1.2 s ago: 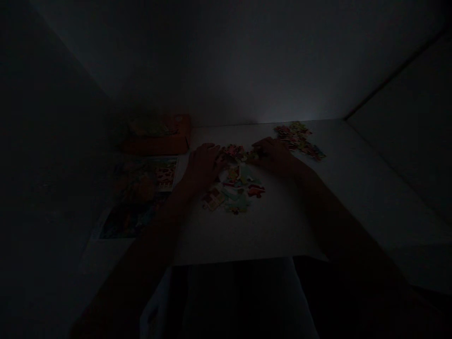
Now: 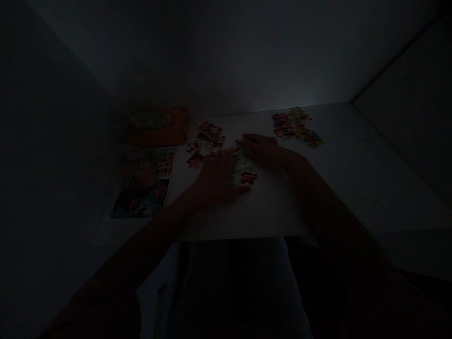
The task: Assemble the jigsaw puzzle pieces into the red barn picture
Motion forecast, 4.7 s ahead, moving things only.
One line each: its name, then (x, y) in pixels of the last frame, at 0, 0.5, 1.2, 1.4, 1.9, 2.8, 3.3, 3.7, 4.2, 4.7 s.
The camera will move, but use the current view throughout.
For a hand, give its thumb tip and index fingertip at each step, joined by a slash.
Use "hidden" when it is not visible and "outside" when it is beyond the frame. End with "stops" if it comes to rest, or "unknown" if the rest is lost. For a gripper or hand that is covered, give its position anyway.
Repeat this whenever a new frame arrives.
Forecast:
red roof peak puzzle piece: (248, 178) (248, 178) (248, 178) (241, 169) (239, 168) (231, 163) (228, 158) (235, 172) stops
sky puzzle piece with red roof corner: hidden hidden hidden hidden hidden (249, 133) (254, 131) (251, 165) (252, 170) (251, 170)
yellow-orange puzzle piece: (228, 147) (231, 140) (228, 132) stops
left hand: (248, 188)/(237, 156) (233, 154)/(228, 138) (244, 179)/(235, 168) (239, 172)/(230, 163) (236, 169)/(233, 157) (228, 159)/(226, 155) (225, 151)/(222, 151) (236, 177)/(233, 163) (241, 180)/(242, 167) (239, 179)/(243, 174)

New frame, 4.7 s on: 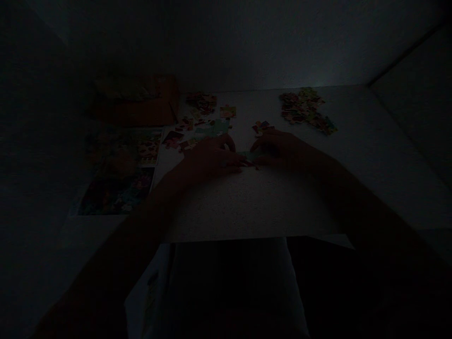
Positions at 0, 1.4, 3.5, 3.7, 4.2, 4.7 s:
sky puzzle piece with red tab: hidden hidden (206, 141) (208, 143) (210, 143) (285, 131)
left hand: (239, 169)/(244, 163) (238, 160)/(242, 155) (193, 130)/(189, 124) (198, 135)/(191, 126) (190, 122)/(190, 113) (210, 125)/(209, 121)
right hand: (253, 162)/(250, 152) (279, 127)/(286, 112) (210, 151)/(214, 135) (215, 152)/(214, 137) (213, 144)/(217, 132) (290, 128)/(290, 122)

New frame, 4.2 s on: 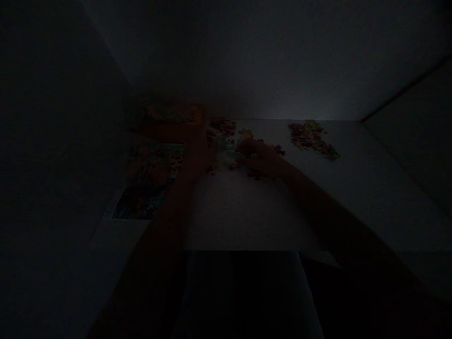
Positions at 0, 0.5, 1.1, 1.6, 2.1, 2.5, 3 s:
red roof peak puzzle piece: (254, 174) (254, 174) (254, 174) (254, 174) (259, 172) (251, 169) (239, 165)
sky puzzle piece with red roof corner: (270, 171) (270, 171) (270, 171) (270, 171) (267, 170) (265, 169) (252, 166)
sky puzzle piece with white cloud: hidden (241, 149) (242, 150) (262, 158) (279, 170) (287, 166) (269, 164)
sky puzzle piece with red tab: (232, 160) (297, 154) (300, 153) (306, 163) (300, 163) stops
left hand: (215, 141)/(215, 134) (233, 145)/(231, 141) (233, 149)/(233, 144) (251, 158)/(247, 153) (269, 166)/(259, 163) (258, 177)/(254, 166) (244, 172)/(239, 162)
right hand: (236, 161)/(237, 151) (303, 153)/(301, 147) (308, 152)/(306, 147) (296, 160)/(298, 143) (273, 182)/(269, 162) (280, 171)/(278, 153) (275, 170)/(269, 164)

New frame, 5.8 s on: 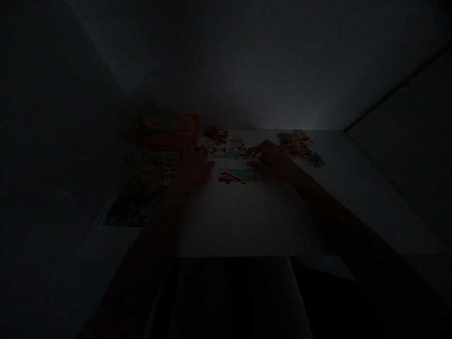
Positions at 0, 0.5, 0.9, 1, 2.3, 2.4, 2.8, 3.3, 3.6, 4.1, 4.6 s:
sky puzzle piece with green lower edge: (232, 153) (234, 157) (236, 154) (243, 154) (270, 176) stops
left hand: (211, 162)/(204, 154) (220, 162)/(214, 153) (227, 165)/(223, 157) (230, 167)/(225, 159) (239, 182)/(231, 171) stops
right hand: (248, 162)/(249, 152) (233, 164)/(235, 151) (236, 158)/(234, 146) (243, 157)/(240, 145) (273, 175)/(269, 171) (271, 174)/(267, 171) (268, 173)/(264, 170) (292, 179)/(290, 164) (293, 180)/(290, 167) (294, 186)/(286, 172) (294, 186)/(285, 172)

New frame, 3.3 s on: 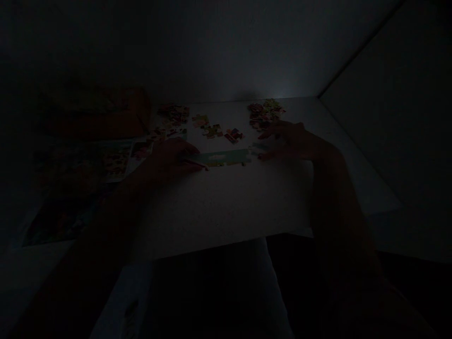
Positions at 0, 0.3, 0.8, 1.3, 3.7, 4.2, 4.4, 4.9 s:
left hand: (202, 166)/(196, 155) (202, 167)/(196, 155) (202, 167)/(197, 155) (203, 166)/(197, 154) (168, 134)/(166, 137) (168, 169)/(157, 159) (169, 168)/(157, 158) (164, 146)/(162, 143)
right hand: (260, 157)/(260, 140) (261, 159)/(261, 144) (262, 164)/(256, 150) (261, 165)/(255, 151) (233, 140)/(246, 137) (239, 136)/(249, 131) (236, 138)/(245, 134) (229, 136)/(237, 135)

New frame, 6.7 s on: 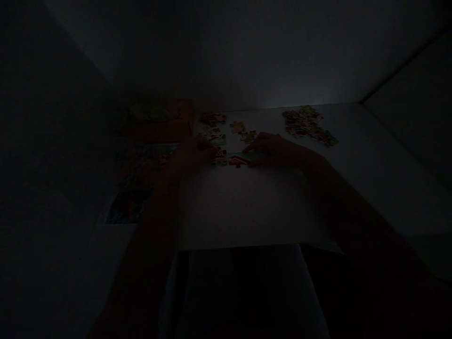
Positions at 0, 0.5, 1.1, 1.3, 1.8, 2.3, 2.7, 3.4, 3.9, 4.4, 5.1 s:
red barn wall puzzle piece: (220, 157) (222, 162) (222, 176) stops
sloping red roof puzzle piece: (218, 139) (218, 139) (218, 139) (218, 139) (218, 139) (218, 139) (218, 139) (219, 141) (224, 143) (221, 146) (224, 157)
left hand: (215, 150)/(212, 152) (215, 154)/(216, 156) (221, 169)/(215, 163) (224, 172)/(216, 163) (227, 172)/(219, 170) (195, 145)/(186, 143) (210, 157)/(192, 144) (213, 145)/(203, 144) (225, 138)/(220, 134) (225, 145)/(226, 139) (227, 155)/(227, 150)
right hand: (248, 165)/(244, 153) (251, 163)/(248, 150) (251, 163)/(247, 150) (252, 151)/(251, 141) (278, 135)/(279, 128) (269, 142)/(272, 136) (265, 143)/(266, 136) (222, 143)/(229, 136) (233, 158)/(237, 144) (245, 164)/(244, 152) (245, 164)/(245, 151)

